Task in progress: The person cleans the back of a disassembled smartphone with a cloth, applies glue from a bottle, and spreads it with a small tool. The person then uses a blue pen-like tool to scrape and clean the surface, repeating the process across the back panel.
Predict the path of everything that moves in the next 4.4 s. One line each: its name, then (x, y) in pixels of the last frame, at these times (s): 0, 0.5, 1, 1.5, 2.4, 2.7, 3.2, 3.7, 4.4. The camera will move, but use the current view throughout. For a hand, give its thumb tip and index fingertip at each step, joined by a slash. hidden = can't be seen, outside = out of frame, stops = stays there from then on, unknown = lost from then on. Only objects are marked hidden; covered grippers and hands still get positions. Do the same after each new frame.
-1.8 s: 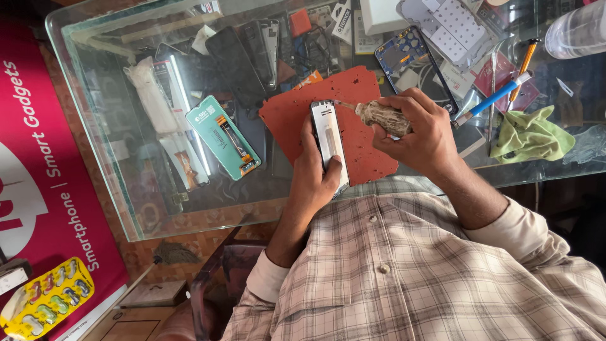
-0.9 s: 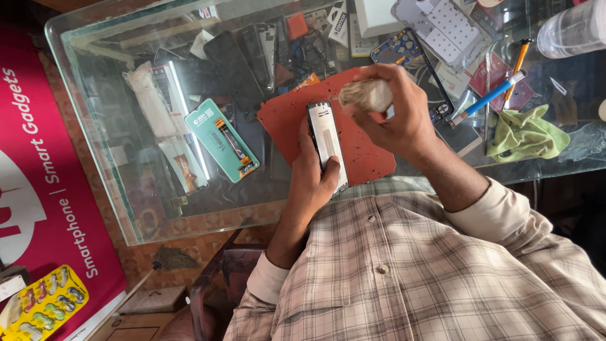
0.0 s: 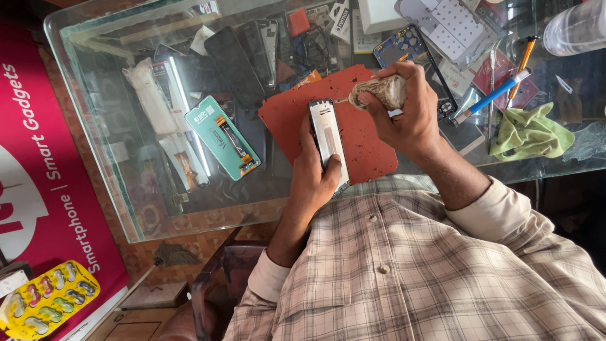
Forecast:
stained brownish needle-tip bottle: (379, 93) (377, 94) (388, 98) (372, 107) (381, 105) (433, 96) (374, 107) (377, 109) (510, 123)
right hand: (362, 95)/(386, 71) (360, 93)/(384, 71) (423, 71)/(395, 84) (373, 67)/(372, 99) (399, 71)/(386, 97) (440, 53)/(421, 81) (368, 77)/(368, 106) (376, 86)/(372, 106) (486, 129)/(509, 110)

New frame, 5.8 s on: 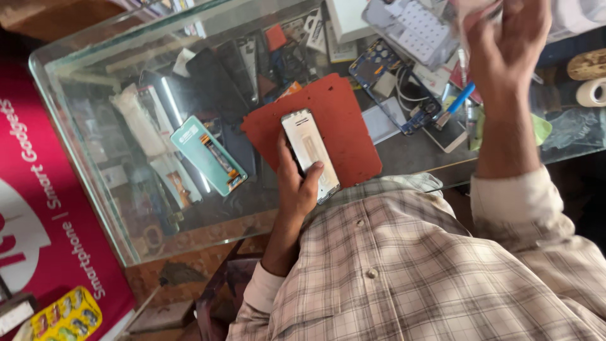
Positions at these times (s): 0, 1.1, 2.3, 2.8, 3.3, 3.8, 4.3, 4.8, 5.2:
white bottle with red cap: (476, 11) (346, 104) (354, 127) (362, 138) (364, 147) (361, 139) (359, 137) (369, 154) (376, 167)
right hand: (454, 25)/outside (343, 116)/(349, 88) (352, 139)/(355, 109) (360, 149)/(362, 122) (363, 159)/(364, 130) (360, 151)/(362, 124) (357, 150)/(361, 123) (367, 164)/(368, 138) (374, 179)/(375, 153)

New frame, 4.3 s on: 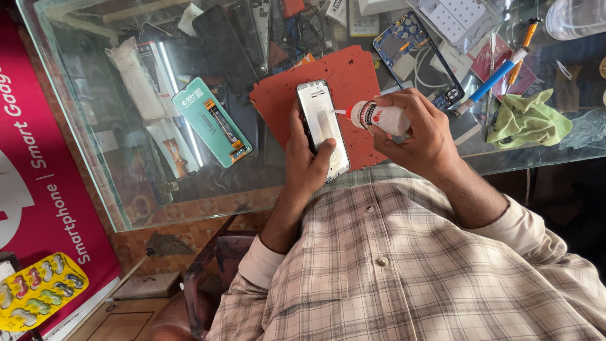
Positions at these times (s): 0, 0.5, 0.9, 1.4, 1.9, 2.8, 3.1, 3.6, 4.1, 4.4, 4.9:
white bottle with red cap: (379, 117) (387, 135) (392, 150) (397, 174) (396, 176) outside (574, 60) (565, 61) stops
small metal blade: (563, 69) (563, 69) (563, 69) (563, 69) (563, 69) hidden hidden hidden hidden hidden (356, 79)
right hand: (374, 130)/(384, 100) (383, 146)/(389, 117) (388, 161)/(395, 134) (395, 184)/(401, 157) (393, 187)/(400, 159) (572, 86)/outside (541, 80)/(605, 62) (591, 87)/(590, 91) (573, 91)/(590, 90) outside (357, 81)/(357, 77)

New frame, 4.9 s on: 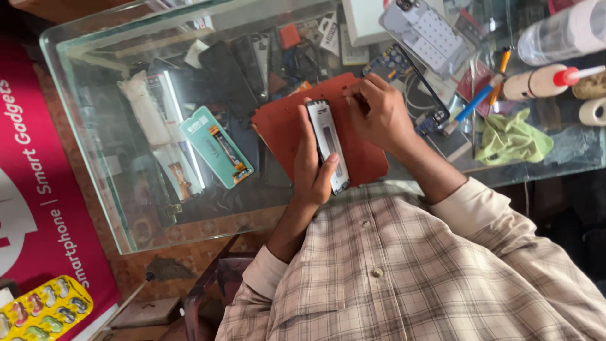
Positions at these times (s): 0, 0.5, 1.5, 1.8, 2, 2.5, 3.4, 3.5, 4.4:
small metal blade: (349, 93) (333, 97) (332, 98) (333, 99) (332, 98) (334, 106) (351, 157) (351, 162) (349, 104)
left hand: (334, 152)/(301, 105) (325, 145)/(303, 104) (325, 142)/(304, 102) (326, 141)/(304, 99) (326, 141)/(305, 100) stops
right hand: (351, 97)/(351, 93) (339, 99)/(341, 94) (337, 100)/(341, 96) (340, 103)/(343, 99) (339, 101)/(343, 97) (337, 110)/(340, 102) (357, 160)/(361, 156) (358, 167)/(362, 164) (353, 107)/(357, 101)

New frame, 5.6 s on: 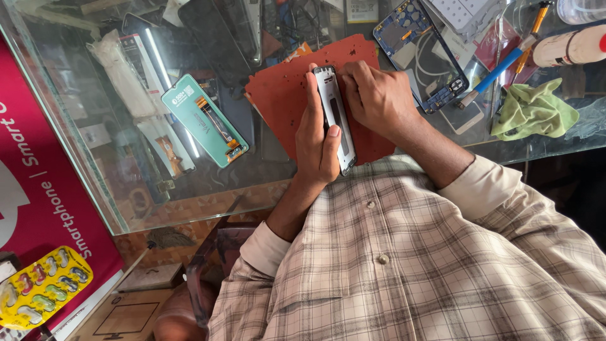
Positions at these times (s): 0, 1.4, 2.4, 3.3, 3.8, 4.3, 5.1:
small metal blade: (340, 73) (346, 76) (343, 82) (346, 69) (342, 66) (343, 67) (368, 143)
right hand: (344, 75)/(346, 68) (351, 78)/(357, 73) (346, 88)/(349, 80) (349, 74)/(355, 68) (344, 71)/(349, 64) (347, 72)/(349, 65) (376, 150)/(375, 146)

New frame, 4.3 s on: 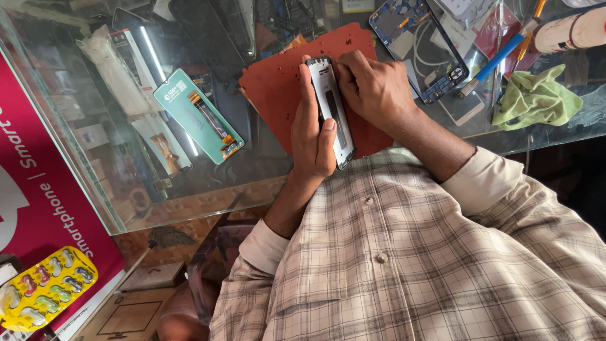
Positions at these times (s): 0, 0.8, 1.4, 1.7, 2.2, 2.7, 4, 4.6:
white smartphone frame: (329, 111) (329, 109) (330, 110) (332, 109) (332, 108) (333, 110) (335, 104) (308, 129)
small metal blade: (335, 62) (364, 140) (336, 60) (336, 66) (366, 146) (339, 64) (388, 127) (361, 104)
left hand: (326, 119)/(299, 67) (327, 116)/(298, 65) (328, 118)/(300, 69) (327, 118)/(299, 68) (327, 114)/(299, 63) (328, 119)/(301, 66) (337, 114)/(292, 72) (325, 132)/(290, 103)
right hand: (339, 66)/(341, 59) (372, 146)/(370, 143) (342, 67)/(345, 59) (337, 74)/(342, 66) (369, 148)/(371, 142) (340, 65)/(344, 59) (391, 135)/(396, 131) (366, 108)/(369, 103)

